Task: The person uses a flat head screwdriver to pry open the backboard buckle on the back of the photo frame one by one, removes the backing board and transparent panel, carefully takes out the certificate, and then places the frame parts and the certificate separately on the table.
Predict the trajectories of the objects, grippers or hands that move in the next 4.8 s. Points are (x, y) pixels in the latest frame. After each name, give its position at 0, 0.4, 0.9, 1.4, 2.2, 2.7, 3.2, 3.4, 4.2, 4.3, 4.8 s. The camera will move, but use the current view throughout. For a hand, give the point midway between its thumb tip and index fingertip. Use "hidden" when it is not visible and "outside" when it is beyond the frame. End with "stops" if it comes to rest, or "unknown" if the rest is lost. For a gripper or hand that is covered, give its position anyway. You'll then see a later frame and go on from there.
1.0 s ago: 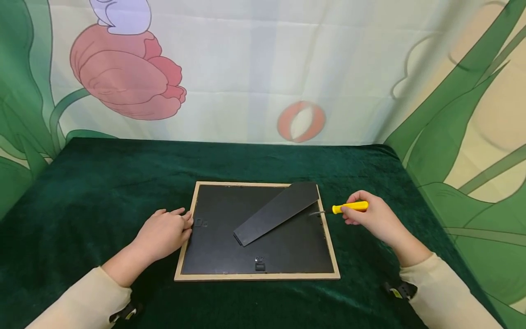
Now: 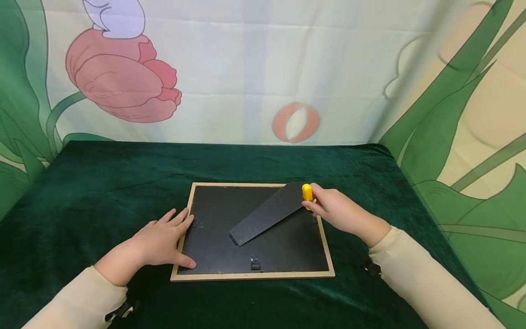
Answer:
yellow-handled screwdriver: (308, 199) (302, 201) (292, 204) (290, 208) (315, 198) (306, 190) (291, 199) (293, 198) (315, 193) (317, 191) (317, 180)
right hand: (302, 201) (296, 206) (289, 207) (289, 211) (306, 201) (299, 192) (290, 204) (291, 204) (306, 194) (306, 194) (306, 180)

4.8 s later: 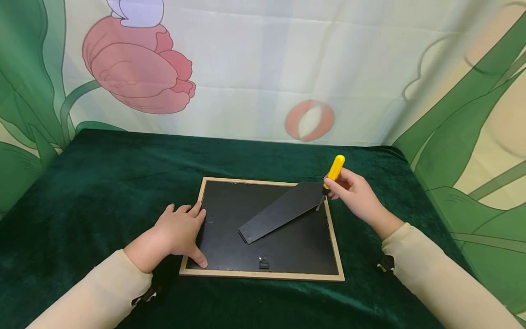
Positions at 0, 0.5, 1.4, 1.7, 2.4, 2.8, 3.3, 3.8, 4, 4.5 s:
yellow-handled screwdriver: (330, 181) (295, 186) (266, 200) (261, 197) (255, 195) (255, 195) (251, 187) (259, 177) stops
right hand: (319, 180) (292, 184) (262, 198) (257, 195) (257, 199) (257, 201) (257, 194) (258, 176) (259, 173) (260, 170)

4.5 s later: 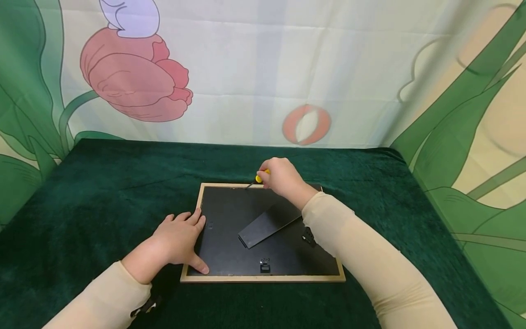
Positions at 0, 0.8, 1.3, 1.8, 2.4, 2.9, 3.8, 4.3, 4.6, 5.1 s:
yellow-handled screwdriver: (260, 178) (262, 176) (268, 173) (259, 195) (255, 183) (265, 179) (270, 182) (302, 186) (312, 190) (329, 194)
right hand: (258, 174) (260, 172) (266, 174) (262, 195) (262, 187) (266, 177) (272, 181) (302, 186) (311, 190) (327, 195)

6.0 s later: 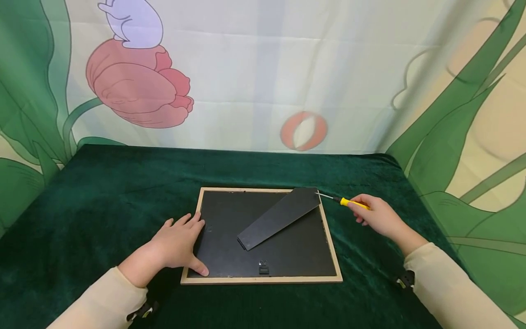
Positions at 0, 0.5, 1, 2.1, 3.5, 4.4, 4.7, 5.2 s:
yellow-handled screwdriver: (344, 202) (355, 210) (367, 228) (363, 267) (362, 287) stops
right hand: (341, 201) (351, 209) (362, 226) (357, 273) (319, 241) stops

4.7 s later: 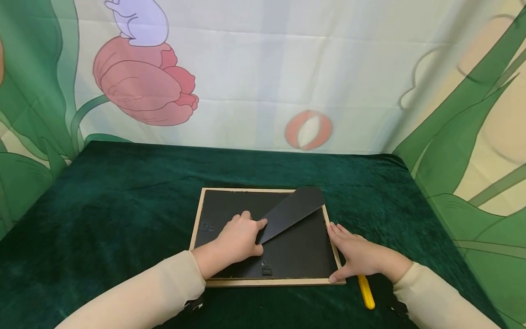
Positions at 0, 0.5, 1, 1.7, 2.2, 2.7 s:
black backing board with stand: (265, 233) (263, 233) (260, 232) (245, 233) stops
left hand: (265, 227) (264, 227) (261, 226) (246, 227) (240, 229) (185, 201)

